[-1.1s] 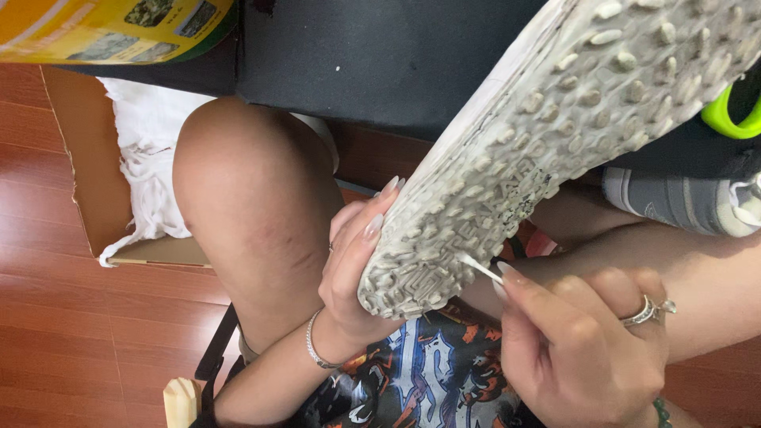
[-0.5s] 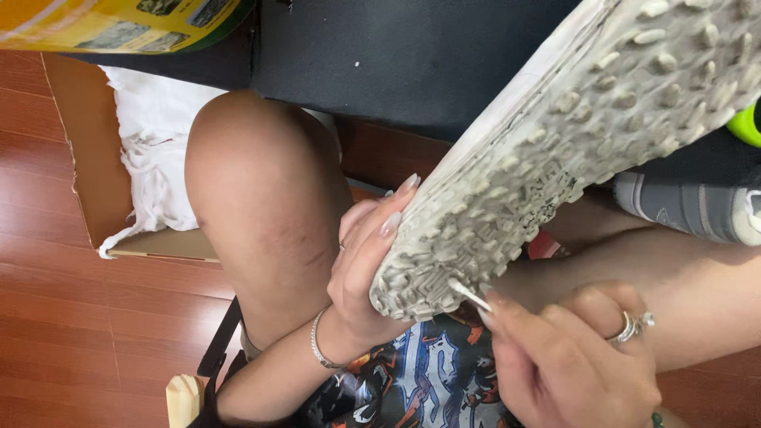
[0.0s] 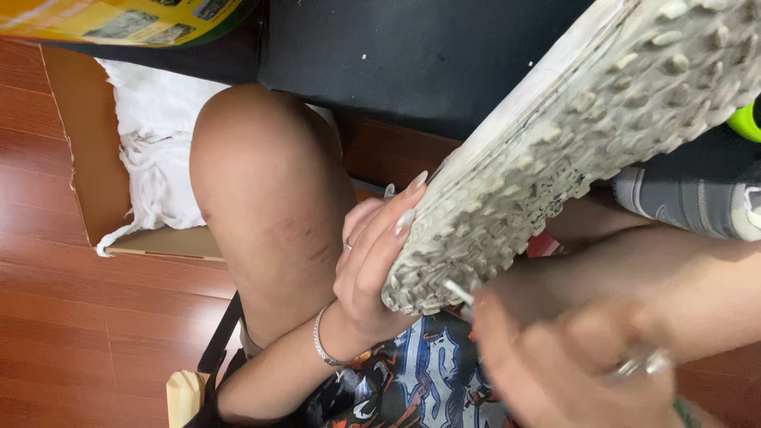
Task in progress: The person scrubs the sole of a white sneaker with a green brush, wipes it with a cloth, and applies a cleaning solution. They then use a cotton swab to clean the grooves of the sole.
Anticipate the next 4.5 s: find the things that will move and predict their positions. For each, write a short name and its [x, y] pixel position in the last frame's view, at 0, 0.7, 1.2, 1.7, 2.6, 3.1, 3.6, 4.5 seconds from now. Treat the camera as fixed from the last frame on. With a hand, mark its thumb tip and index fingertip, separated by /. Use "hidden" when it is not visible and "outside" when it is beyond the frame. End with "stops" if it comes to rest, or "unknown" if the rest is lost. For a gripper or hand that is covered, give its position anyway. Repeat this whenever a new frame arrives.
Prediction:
white sneaker with studded sole: [577, 137] [554, 137] [553, 139] [560, 138] [575, 109] [586, 107] [580, 108] [583, 114]
white cotton swab: [465, 296] [479, 274] [519, 288] [468, 293] [587, 183] [573, 192] [558, 204] [556, 213]
left hand: [459, 261]/[401, 223] [462, 257]/[395, 211] [468, 261]/[394, 206] [463, 255]/[398, 209] [449, 263]/[359, 203] [451, 261]/[360, 205] [447, 266]/[359, 204] [460, 262]/[381, 220]
right hand: [515, 345]/[499, 291] [528, 327]/[510, 277] [559, 331]/[543, 292] [512, 346]/[495, 287] [608, 193]/[631, 190] [578, 193]/[616, 191] [567, 209]/[597, 204] [562, 204]/[562, 197]

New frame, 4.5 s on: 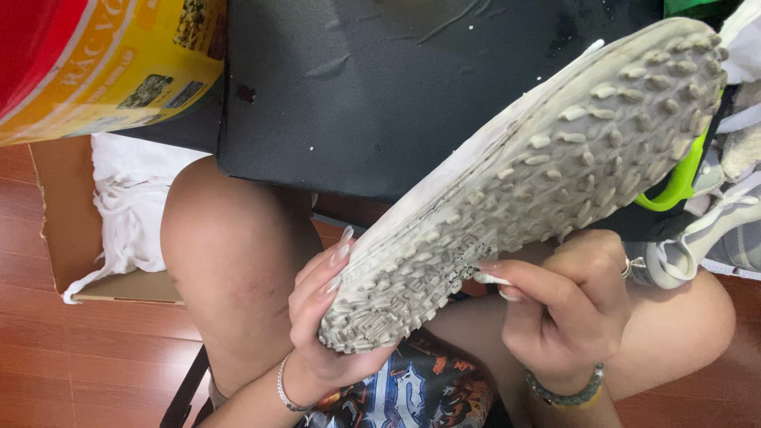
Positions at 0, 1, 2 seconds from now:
white cotton swab: [493, 279] [507, 274] [508, 268]
left hand: [414, 316]/[329, 286] [411, 320]/[341, 295] [416, 321]/[345, 300]
right hand: [501, 270]/[497, 266] [518, 255]/[505, 259] [518, 248]/[512, 255]

